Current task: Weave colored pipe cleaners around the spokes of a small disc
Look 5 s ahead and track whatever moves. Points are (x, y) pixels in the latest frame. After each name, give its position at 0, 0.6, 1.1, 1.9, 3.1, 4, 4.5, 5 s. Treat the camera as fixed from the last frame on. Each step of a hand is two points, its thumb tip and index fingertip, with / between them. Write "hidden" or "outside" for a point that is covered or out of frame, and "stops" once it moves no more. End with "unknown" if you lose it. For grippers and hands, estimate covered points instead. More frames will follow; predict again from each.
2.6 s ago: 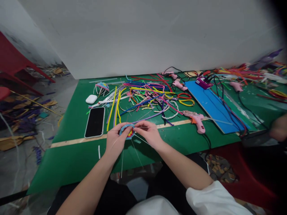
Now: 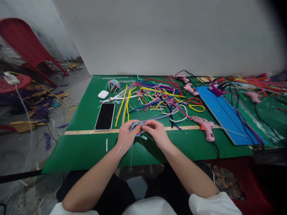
multicolored woven pipe-cleaner disc with white spokes: (137, 128) (137, 128) (144, 132) (139, 129) (138, 129) (142, 130) (140, 132) (136, 127)
left hand: (141, 124)/(142, 123) (142, 124)/(141, 123) (137, 136)/(142, 122) (142, 125)/(140, 121) (140, 124)/(140, 121) (142, 129)/(146, 126) (143, 128)/(142, 125) (139, 123)/(136, 119)
right hand: (142, 127)/(145, 126) (142, 128)/(144, 126) (149, 128)/(149, 126) (147, 130)/(142, 122) (150, 129)/(150, 133) (151, 127)/(150, 129) (149, 131)/(150, 134) (144, 133)/(143, 121)

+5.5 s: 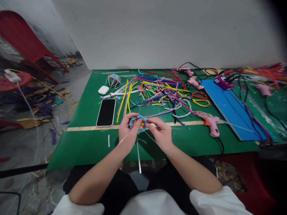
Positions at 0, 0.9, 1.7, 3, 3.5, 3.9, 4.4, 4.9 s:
multicolored woven pipe-cleaner disc with white spokes: (139, 124) (143, 129) (144, 132) (145, 135) (144, 133) stops
left hand: (143, 121)/(139, 114) (145, 124)/(143, 123) (149, 127)/(146, 125) (147, 129)/(149, 127) (146, 127)/(148, 125) (147, 129)/(149, 127) (147, 129)/(149, 126) (145, 127)/(146, 126)
right hand: (147, 124)/(146, 119) (148, 126)/(146, 123) (152, 128)/(150, 128) (151, 129)/(152, 130) (150, 128)/(151, 128) (150, 130)/(152, 130) (149, 129)/(152, 131) (149, 130)/(150, 128)

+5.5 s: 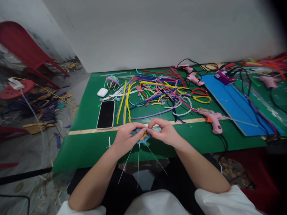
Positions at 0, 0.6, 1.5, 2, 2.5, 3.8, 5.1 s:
multicolored woven pipe-cleaner disc with white spokes: (142, 135) (141, 133) (144, 132) (144, 134) (144, 135) (147, 130) (140, 122)
left hand: (145, 129)/(146, 128) (144, 127)/(143, 125) (145, 129)/(147, 126) (145, 131)/(148, 129) (144, 132)/(148, 131) (143, 127)/(144, 125) (138, 127)/(136, 125)
right hand: (148, 130)/(149, 131) (147, 128)/(147, 127) (148, 129)/(149, 128) (149, 130)/(150, 130) (148, 131)/(148, 130) (148, 126)/(149, 125) (153, 123)/(149, 116)

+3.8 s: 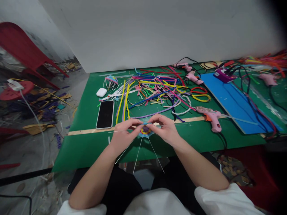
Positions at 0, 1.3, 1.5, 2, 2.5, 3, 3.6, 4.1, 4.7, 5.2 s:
multicolored woven pipe-cleaner disc with white spokes: (145, 129) (139, 121) (140, 115) (145, 113) (142, 121) (145, 123) (147, 124) (148, 125) (143, 120) (148, 122)
left hand: (142, 126)/(143, 124) (137, 126)/(134, 125) (137, 119)/(135, 126) (141, 120)/(141, 126) (140, 121)/(138, 111) (142, 125)/(143, 122) (144, 127)/(143, 125) (145, 128)/(144, 127) (139, 120)/(140, 119) (143, 123)/(146, 121)
right hand: (147, 125)/(147, 124) (152, 123)/(148, 115) (149, 122)/(147, 119) (151, 117)/(152, 119) (150, 122)/(148, 124) (154, 122)/(151, 123) (156, 123)/(154, 126) (156, 122)/(153, 122) (165, 118)/(158, 113) (157, 120)/(154, 122)

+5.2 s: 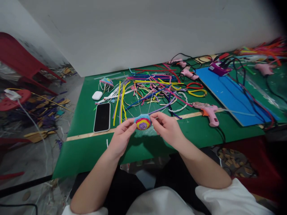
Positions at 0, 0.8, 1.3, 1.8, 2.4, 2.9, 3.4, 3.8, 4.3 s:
multicolored woven pipe-cleaner disc with white spokes: (143, 122) (138, 118) (142, 122) (144, 135) (145, 137) (143, 134) (143, 134) (139, 125) (138, 131)
left hand: (137, 124)/(140, 121) (136, 129)/(143, 127) (117, 121)/(120, 121) (142, 130)/(140, 129) (142, 131)/(141, 131) (140, 129)/(139, 127) (140, 129)/(138, 127) (133, 123)/(134, 119) (137, 126)/(137, 126)
right hand: (151, 120)/(149, 122) (145, 123)/(143, 122) (149, 120)/(150, 123) (143, 128)/(145, 129) (143, 130)/(143, 129) (146, 127)/(141, 124) (145, 124)/(143, 125) (145, 127)/(137, 119) (140, 129)/(136, 130)

